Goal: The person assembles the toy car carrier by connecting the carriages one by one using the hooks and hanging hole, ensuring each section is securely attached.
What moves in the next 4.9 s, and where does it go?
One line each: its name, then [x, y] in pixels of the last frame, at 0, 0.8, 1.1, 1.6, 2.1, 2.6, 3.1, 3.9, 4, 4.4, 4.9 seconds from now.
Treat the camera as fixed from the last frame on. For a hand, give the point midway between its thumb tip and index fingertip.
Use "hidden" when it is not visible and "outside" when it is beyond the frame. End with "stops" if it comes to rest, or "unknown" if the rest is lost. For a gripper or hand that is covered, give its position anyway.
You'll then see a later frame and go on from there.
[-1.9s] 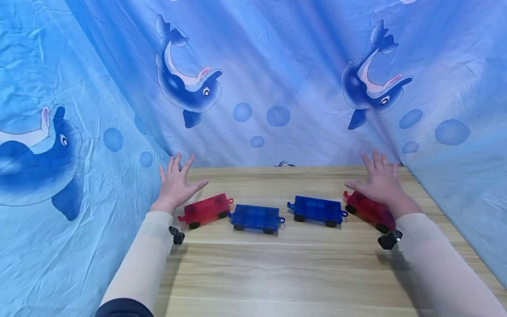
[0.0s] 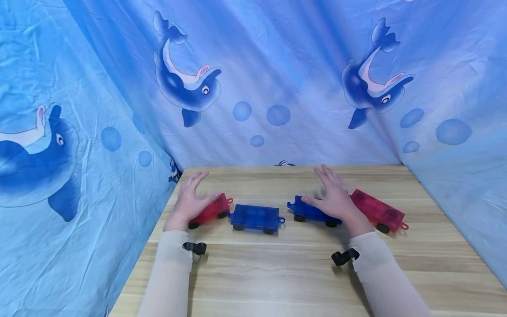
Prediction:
left hand: [208, 183] [215, 197] [215, 201] [215, 204] [215, 207] [215, 206] [215, 205] [213, 204] [212, 203] [212, 205] [214, 208]
right hand: [306, 184] [282, 198] [275, 203] [268, 211] [265, 217] stops

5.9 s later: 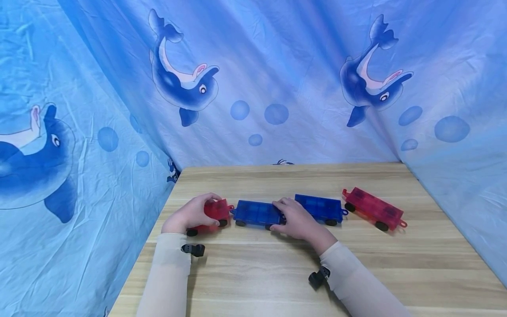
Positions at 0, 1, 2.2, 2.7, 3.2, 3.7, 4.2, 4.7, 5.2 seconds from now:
left hand: [215, 213] [214, 215] [226, 203] [254, 206] [269, 217] [269, 216] [269, 217] [268, 214] [267, 212]
right hand: [267, 217] [266, 217] [267, 213] [288, 203] [300, 205] [300, 206] [300, 206] [299, 207] [297, 210]

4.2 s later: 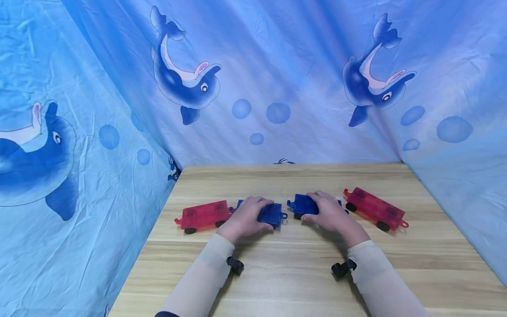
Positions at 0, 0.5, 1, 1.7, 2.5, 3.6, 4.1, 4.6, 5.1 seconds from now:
right hand: [301, 206] [300, 207] [298, 209] [294, 213] [294, 214] [294, 214] [305, 208] [344, 199] [370, 200]

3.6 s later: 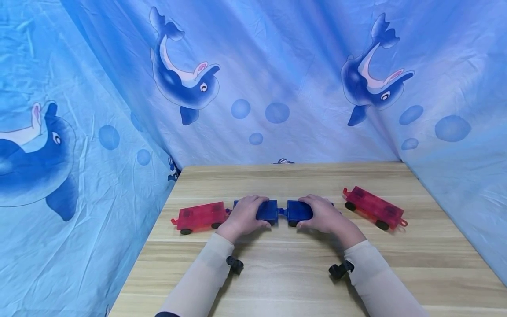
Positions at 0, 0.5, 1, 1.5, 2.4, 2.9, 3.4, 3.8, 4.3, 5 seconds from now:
left hand: [266, 213] [267, 213] [270, 211] [277, 210] [312, 212] [318, 214] stops
right hand: [293, 213] [305, 208] [343, 198] [369, 199] [373, 206] [372, 208] [367, 209] [365, 208] [364, 210] [361, 213]

